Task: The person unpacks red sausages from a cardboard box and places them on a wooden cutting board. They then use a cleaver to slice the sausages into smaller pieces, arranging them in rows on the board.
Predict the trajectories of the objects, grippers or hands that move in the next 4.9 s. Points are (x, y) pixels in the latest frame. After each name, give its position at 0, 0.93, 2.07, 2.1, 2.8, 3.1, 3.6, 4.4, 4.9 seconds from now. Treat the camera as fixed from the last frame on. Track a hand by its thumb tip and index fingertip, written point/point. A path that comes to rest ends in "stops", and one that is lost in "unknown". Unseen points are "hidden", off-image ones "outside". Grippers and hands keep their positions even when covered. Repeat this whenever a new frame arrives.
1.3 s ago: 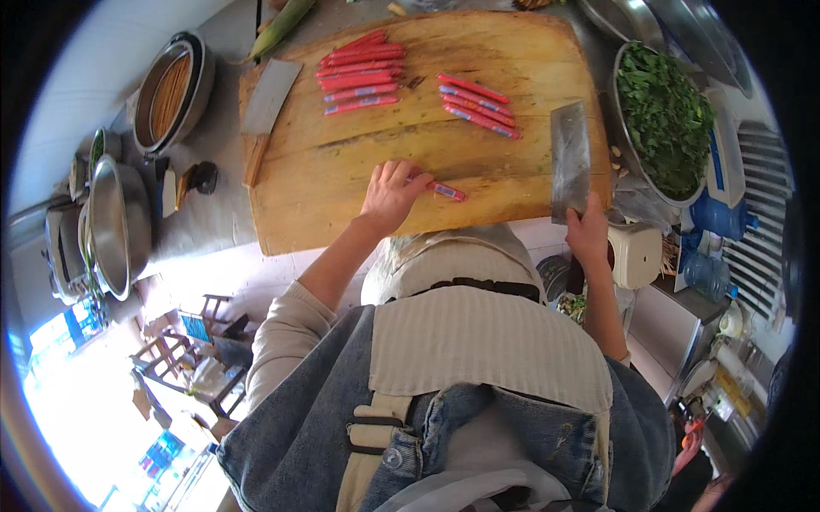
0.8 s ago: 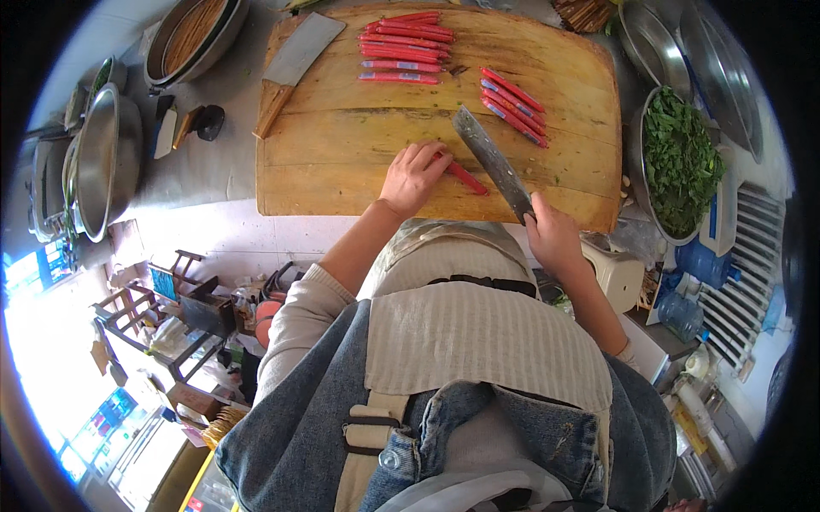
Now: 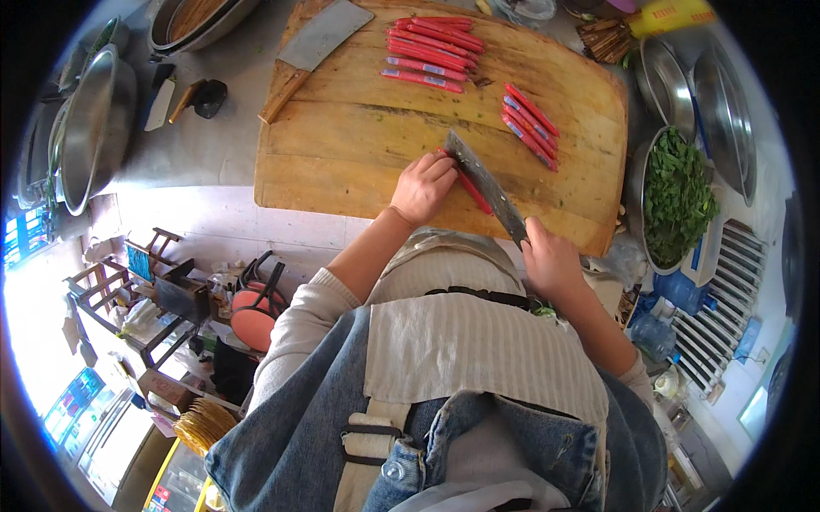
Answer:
dark steel cleaver: (489, 191) (494, 195) (518, 244) (517, 244) (484, 198) (484, 197) (473, 187) (497, 215) (516, 242)
right hand: (523, 245)/(530, 237) (543, 251)/(538, 231) (561, 297)/(561, 287) (561, 298)/(561, 289) (525, 252)/(524, 244) (522, 253)/(526, 236) (518, 244)/(515, 224) (541, 270)/(538, 246) (558, 294)/(556, 271)

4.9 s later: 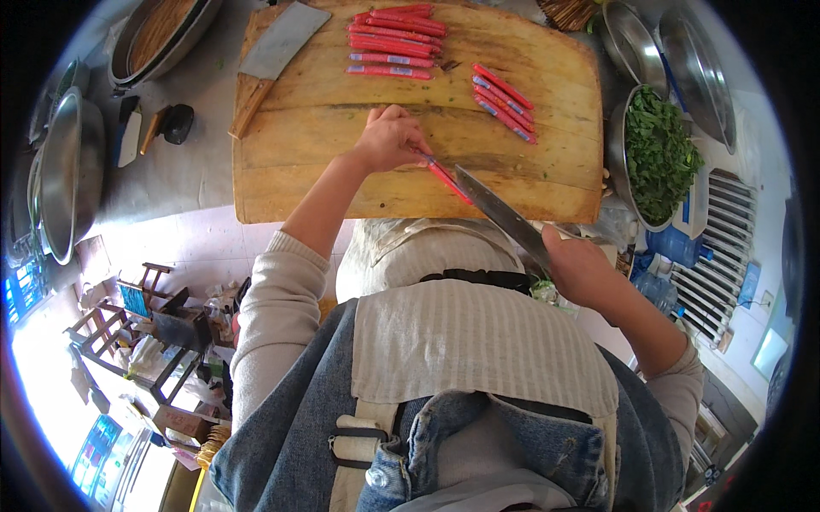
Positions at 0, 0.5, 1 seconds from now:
dark steel cleaver: (506, 220) (567, 170) (569, 125)
red wrapped sausage: (443, 177) (372, 140) (337, 114)
left hand: (420, 166)/(424, 154) (346, 146)/(341, 135) (318, 123)/(311, 120)
right hand: (556, 266)/(550, 244) (577, 231)/(584, 210) (564, 179)/(566, 156)

